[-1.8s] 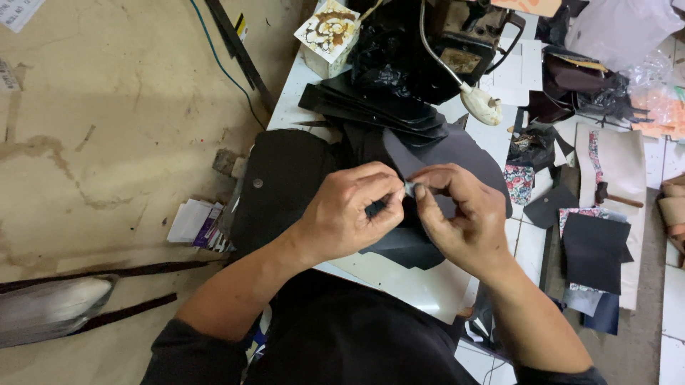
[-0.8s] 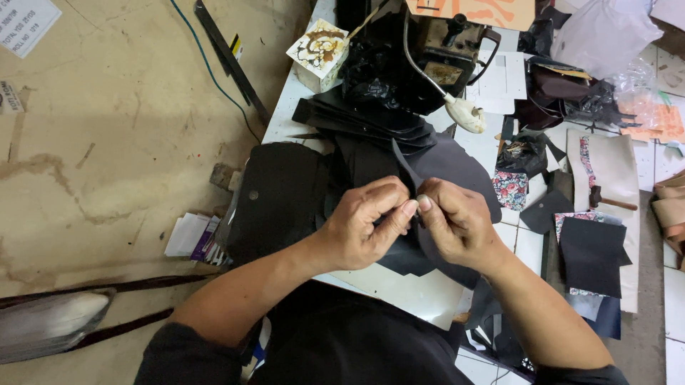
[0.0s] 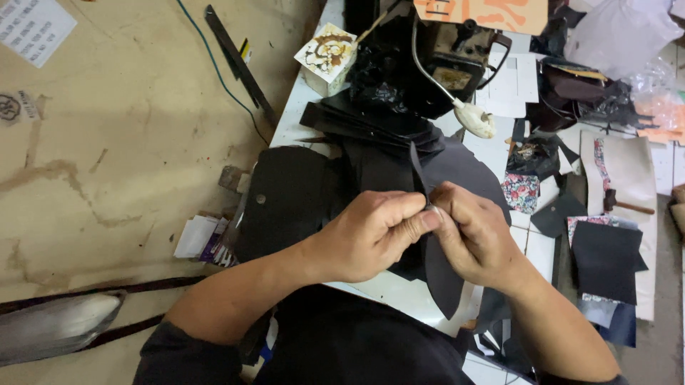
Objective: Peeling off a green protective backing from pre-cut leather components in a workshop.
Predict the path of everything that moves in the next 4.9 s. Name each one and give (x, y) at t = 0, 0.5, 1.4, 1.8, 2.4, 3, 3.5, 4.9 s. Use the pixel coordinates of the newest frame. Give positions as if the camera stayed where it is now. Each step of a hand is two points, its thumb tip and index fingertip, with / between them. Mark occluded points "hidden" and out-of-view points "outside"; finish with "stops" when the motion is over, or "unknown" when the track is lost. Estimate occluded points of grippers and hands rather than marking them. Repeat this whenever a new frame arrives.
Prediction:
dark leather piece with green strip: (422, 192) (428, 220) (430, 268) (423, 269) (461, 280) (398, 214) (393, 232) (406, 231)
plain dark leather piece: (439, 235) (452, 216) (454, 285) (447, 266) (499, 247) (431, 185) (424, 196) (455, 220)
left hand: (436, 217)/(404, 237) (419, 219)/(416, 248) (419, 271)/(406, 303) (427, 273)/(392, 283) (439, 271)/(401, 284) (394, 206)/(394, 132) (393, 187)/(419, 144) (395, 207)/(409, 186)
right hand: (440, 211)/(434, 231) (485, 216)/(469, 236) (471, 281)/(477, 311) (452, 260)/(452, 250) (521, 246)/(503, 237) (428, 210)/(420, 202) (424, 207)/(418, 207) (489, 210)/(466, 181)

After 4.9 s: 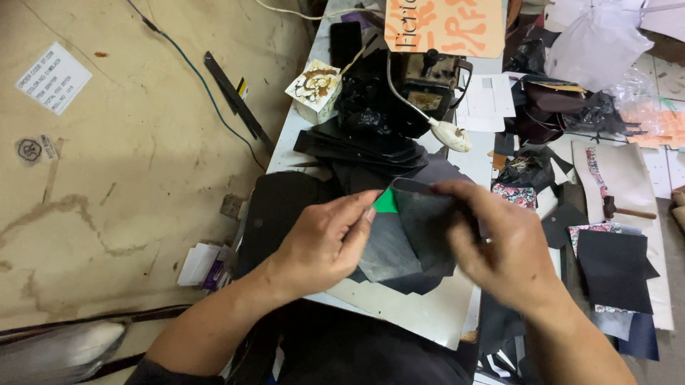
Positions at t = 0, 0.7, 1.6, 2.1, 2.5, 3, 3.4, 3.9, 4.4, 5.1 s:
dark leather piece with green strip: (385, 237) (368, 214) (372, 262) (362, 253) (366, 237) (368, 249) (301, 197) (134, 231) (75, 273) (407, 248)
plain dark leather piece: (430, 225) (487, 204) (418, 190) (462, 214) (426, 215) (420, 214) (617, 181) (424, 225) (280, 230) (281, 219)
left hand: (373, 215)/(385, 196) (344, 209)/(345, 217) (382, 207)/(370, 212) (351, 221)/(317, 231) (372, 194)/(378, 179) (373, 205)/(385, 193) (267, 184)/(245, 220) (70, 244)/(60, 248) outside (359, 210)/(353, 183)
right hand: (460, 213)/(437, 188) (498, 209)/(480, 210) (395, 231)/(418, 184) (486, 175)/(519, 199) (443, 214)/(438, 202) (417, 227)/(438, 202) (640, 165)/(647, 171) (454, 194)/(449, 188) (303, 263)/(279, 260) (418, 233)/(418, 241)

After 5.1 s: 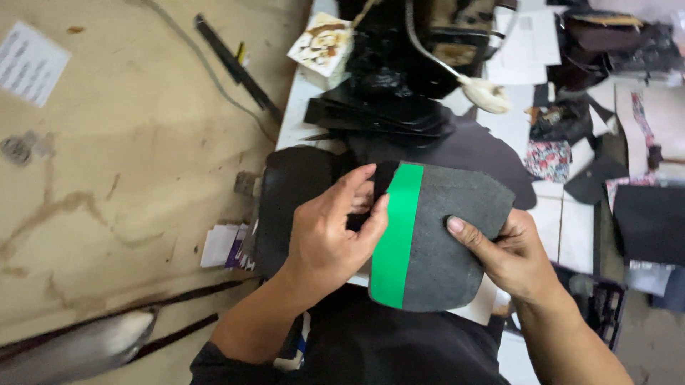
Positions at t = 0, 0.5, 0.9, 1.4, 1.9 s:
dark leather piece with green strip: (437, 235) (542, 242) outside hidden hidden
left hand: (382, 199)/(374, 169) (450, 203)/(463, 167) (289, 177)/(279, 166) (311, 199)/(294, 182) (306, 201)/(289, 181)
right hand: (450, 219)/(450, 227) (569, 238)/(561, 229) outside (567, 128)/(577, 118) (550, 131)/(552, 110)

